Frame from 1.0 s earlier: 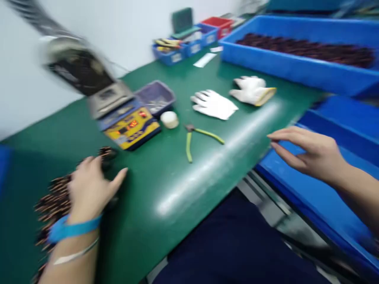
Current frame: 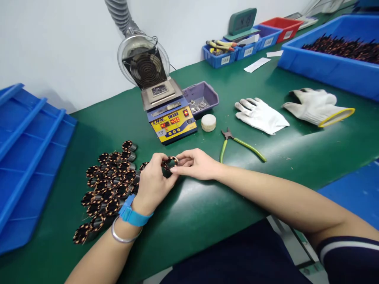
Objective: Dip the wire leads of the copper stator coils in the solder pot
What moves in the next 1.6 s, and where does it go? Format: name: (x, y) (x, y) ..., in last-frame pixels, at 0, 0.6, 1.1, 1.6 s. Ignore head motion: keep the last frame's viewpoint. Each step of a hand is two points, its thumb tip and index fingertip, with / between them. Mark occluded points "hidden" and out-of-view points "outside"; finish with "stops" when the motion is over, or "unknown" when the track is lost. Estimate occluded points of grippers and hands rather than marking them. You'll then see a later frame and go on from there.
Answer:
copper stator coil: (169, 166) (172, 163) (177, 158) (175, 164)
left hand: (176, 167)/(169, 161) (175, 170)/(174, 157) (172, 171)/(177, 165) (170, 175)/(171, 175)
right hand: (170, 174)/(172, 164) (172, 170)/(171, 158) (170, 170)/(178, 156) (170, 174)/(177, 159)

